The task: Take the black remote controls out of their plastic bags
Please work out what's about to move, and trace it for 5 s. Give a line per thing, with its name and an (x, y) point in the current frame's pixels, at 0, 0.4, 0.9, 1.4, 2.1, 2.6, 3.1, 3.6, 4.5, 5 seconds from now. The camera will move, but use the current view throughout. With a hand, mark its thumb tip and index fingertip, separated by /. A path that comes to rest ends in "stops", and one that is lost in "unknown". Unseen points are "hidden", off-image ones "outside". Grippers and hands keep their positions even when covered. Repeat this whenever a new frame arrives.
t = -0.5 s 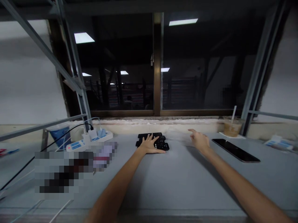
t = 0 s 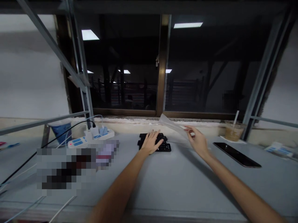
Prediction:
black remote control: (158, 148) (158, 148) (158, 148) (158, 148) (158, 148) (164, 146) (161, 149) (172, 139) (180, 125) (181, 133)
clear plastic bag: (177, 126) (158, 140) (157, 155) (163, 155) (163, 139) (142, 142) (135, 142) (130, 142) (142, 146) (142, 144)
left hand: (162, 140)/(160, 131) (138, 119)/(145, 119) (168, 134)/(165, 142) (162, 157)/(159, 153) (165, 139)/(165, 136) (157, 144)/(157, 140) (150, 138)/(153, 136) (145, 134)/(145, 130) (156, 144)/(157, 143) (158, 144)/(159, 137)
right hand: (188, 132)/(184, 127) (169, 145)/(163, 144) (160, 158)/(156, 156) (167, 143)/(164, 144) (170, 143)/(167, 142) (168, 150)/(164, 146) (168, 155)/(166, 148) (175, 140)/(171, 135) (188, 133)/(178, 130) (194, 130)/(190, 130)

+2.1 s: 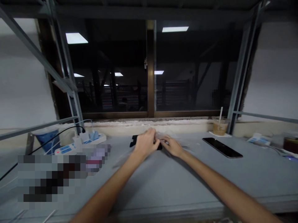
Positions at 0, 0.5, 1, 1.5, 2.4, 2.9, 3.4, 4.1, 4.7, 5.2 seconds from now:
black remote control: (156, 147) (153, 148) (153, 150) (159, 139) (164, 125) (168, 132) (167, 138) (160, 140) (153, 148) (156, 144)
clear plastic bag: (154, 139) (133, 143) (126, 144) (120, 144) (134, 147) (134, 145) (133, 148) (130, 149) (135, 150) (148, 146)
left hand: (155, 138)/(155, 136) (149, 144)/(149, 140) (141, 139)/(144, 137) (137, 136)/(137, 131) (148, 144)/(149, 143) (149, 144)/(150, 138) (154, 148)/(154, 143) (152, 148)/(152, 142) (157, 150)/(158, 141) (155, 149)/(154, 137)
right hand: (161, 142)/(158, 142) (159, 150)/(156, 146) (160, 154)/(157, 147) (165, 139)/(161, 135) (176, 131)/(167, 129) (182, 128)/(180, 128) (178, 129)/(176, 130) (168, 132)/(166, 134) (157, 145)/(154, 143) (165, 135)/(163, 139)

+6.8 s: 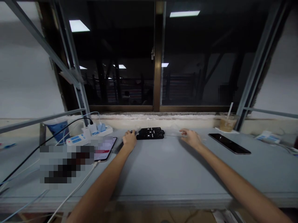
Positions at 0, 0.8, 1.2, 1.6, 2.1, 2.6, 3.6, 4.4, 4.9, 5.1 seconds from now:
black remote control: (150, 137) (150, 137) (152, 137) (152, 137) (159, 127) (170, 136) (166, 143) (162, 146) stops
clear plastic bag: (177, 132) (180, 123) (155, 149) (154, 151) (152, 151) (154, 153) (139, 145) (136, 139) (136, 141) (134, 139)
left hand: (135, 135)/(134, 132) (150, 137)/(148, 133) (148, 141)/(146, 136) (149, 142)/(148, 133) (154, 132)/(153, 124) (167, 155)/(165, 137) (155, 144)/(155, 140) (152, 136)/(150, 136) (153, 139)/(152, 139) (150, 134)/(150, 134)
right hand: (183, 138)/(180, 132) (186, 126)/(182, 123) (165, 148)/(162, 146) (167, 154)/(162, 152) (174, 126)/(165, 129) (175, 130)/(169, 133) (170, 135)/(169, 142) (169, 142)/(168, 136) (170, 144)/(169, 139) (170, 144)/(170, 139)

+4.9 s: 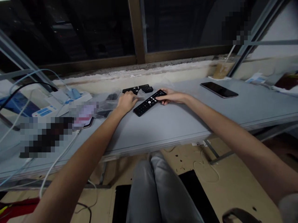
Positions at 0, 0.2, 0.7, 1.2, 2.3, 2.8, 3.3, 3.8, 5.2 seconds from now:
black remote control: (150, 103) (150, 102) (161, 89) (147, 101) (150, 91) (152, 80) (159, 73) (161, 84) (152, 92)
clear plastic bag: (119, 103) (115, 100) (120, 102) (113, 101) (112, 104) (111, 106) (113, 104) (114, 101) (112, 103)
left hand: (138, 98)/(137, 99) (133, 92)/(133, 93) (139, 99)/(135, 93) (133, 92)/(133, 96) (133, 96)/(133, 95) (135, 97)/(134, 97) (138, 99)/(133, 92) (132, 98)/(135, 91) (142, 103)/(139, 99)
right hand: (157, 99)/(156, 94) (157, 99)/(157, 95) (166, 78)/(165, 78) (153, 95)/(155, 97) (153, 94)/(149, 89) (168, 87)/(153, 83) (167, 74)/(172, 69) (173, 75)/(172, 73) (161, 86)/(163, 83)

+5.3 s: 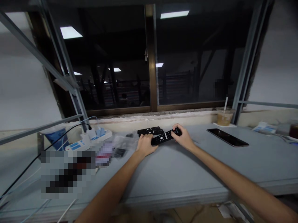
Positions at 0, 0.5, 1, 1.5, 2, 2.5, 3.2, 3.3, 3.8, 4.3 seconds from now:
black remote control: (166, 136) (160, 141) (159, 143) (164, 136) (161, 134) (158, 141) (151, 146) (150, 146) (153, 145) (150, 139)
clear plastic bag: (131, 143) (132, 146) (135, 144) (149, 141) (151, 139) (158, 141) (155, 144) (155, 144) (155, 143) (152, 138)
left hand: (157, 145)/(154, 141) (160, 145)/(157, 141) (165, 146)/(161, 136) (158, 143)/(154, 138) (160, 143)/(155, 135) (167, 147)/(162, 136) (166, 146)/(163, 137) (166, 146)/(162, 138) (165, 148)/(163, 137) (157, 139)/(153, 131)
right hand: (173, 132)/(174, 131) (165, 137)/(162, 131) (162, 141)/(159, 133) (177, 125)/(169, 128) (175, 126)/(169, 125) (168, 135)/(164, 133) (172, 127)/(168, 131) (170, 130)/(167, 135) (166, 136)/(169, 143) (170, 134)/(168, 131)

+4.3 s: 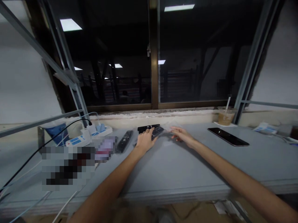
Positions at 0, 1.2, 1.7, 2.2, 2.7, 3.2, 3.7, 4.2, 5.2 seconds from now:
black remote control: (150, 136) (130, 141) stops
black remote control: (148, 130) (148, 130) (148, 130) (152, 130) (150, 126) (163, 121) (174, 127) (181, 120) (170, 123)
clear plastic bag: (153, 135) (130, 141) stops
clear plastic bag: hidden (178, 125) (158, 136) (158, 146) (155, 147) (158, 141) (158, 141) (151, 142) (131, 141)
left hand: (157, 137)/(154, 128) (151, 137)/(149, 130) (145, 138)/(144, 133) (146, 136)/(144, 130) (143, 130)/(142, 124) (153, 129)/(152, 123) (164, 138)/(158, 124) (165, 147)/(166, 140) (152, 138)/(153, 135)
right hand: (171, 132)/(169, 129) (186, 128)/(183, 129) (171, 139)/(168, 140) (173, 142)/(168, 144) (164, 146)/(161, 144) (176, 122)/(166, 127) (182, 124)/(178, 129) (181, 123)/(181, 118) (168, 133)/(163, 129)

